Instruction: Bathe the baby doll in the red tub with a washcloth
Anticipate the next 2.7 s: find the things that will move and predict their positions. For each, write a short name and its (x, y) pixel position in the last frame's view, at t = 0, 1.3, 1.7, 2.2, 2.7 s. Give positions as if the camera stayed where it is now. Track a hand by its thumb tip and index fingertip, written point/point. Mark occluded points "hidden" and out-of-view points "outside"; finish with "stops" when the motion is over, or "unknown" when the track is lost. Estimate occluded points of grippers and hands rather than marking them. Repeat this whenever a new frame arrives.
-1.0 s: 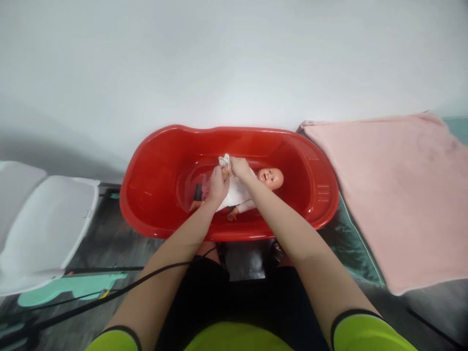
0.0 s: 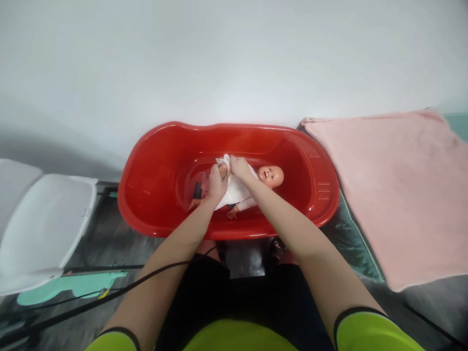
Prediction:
white patterned washcloth: hidden (216, 161) (221, 162) (237, 155) (214, 154)

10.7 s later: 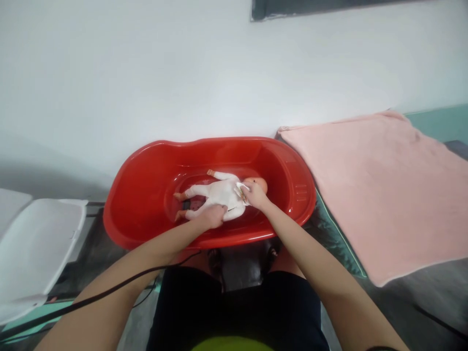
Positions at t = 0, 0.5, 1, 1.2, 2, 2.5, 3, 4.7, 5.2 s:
white patterned washcloth: (243, 191) (245, 187) (247, 188) (249, 176) (237, 162) (234, 169) hidden (260, 167) (271, 171)
right hand: (241, 185)/(241, 192) (245, 177)/(245, 184) (246, 176)/(244, 183) (251, 166)/(246, 172) (240, 156)/(237, 163) (229, 162)/(233, 169) unknown

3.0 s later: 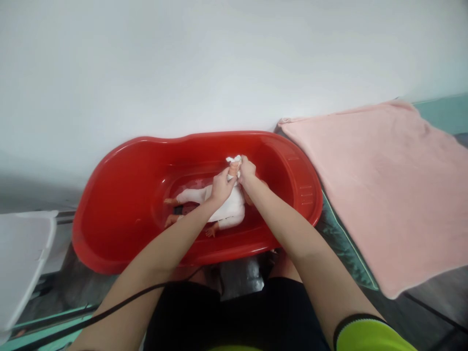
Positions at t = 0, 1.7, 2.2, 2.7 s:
white patterned washcloth: hidden (259, 166) (271, 171) (275, 176)
left hand: (234, 177)/(236, 171) (218, 173)/(211, 170) (208, 177)/(206, 176) (222, 190)/(222, 184)

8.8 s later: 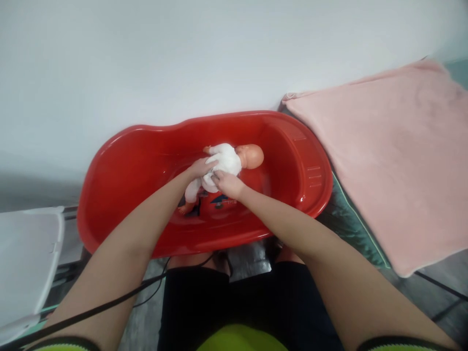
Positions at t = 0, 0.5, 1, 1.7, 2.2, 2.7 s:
white patterned washcloth: (211, 179) (234, 153) (225, 159) (213, 167) (220, 164) hidden
left hand: (220, 162)/(217, 162) (212, 170)/(210, 158) (206, 162)/(208, 159) stops
right hand: (217, 181)/(213, 178) (238, 158)/(235, 152) unknown

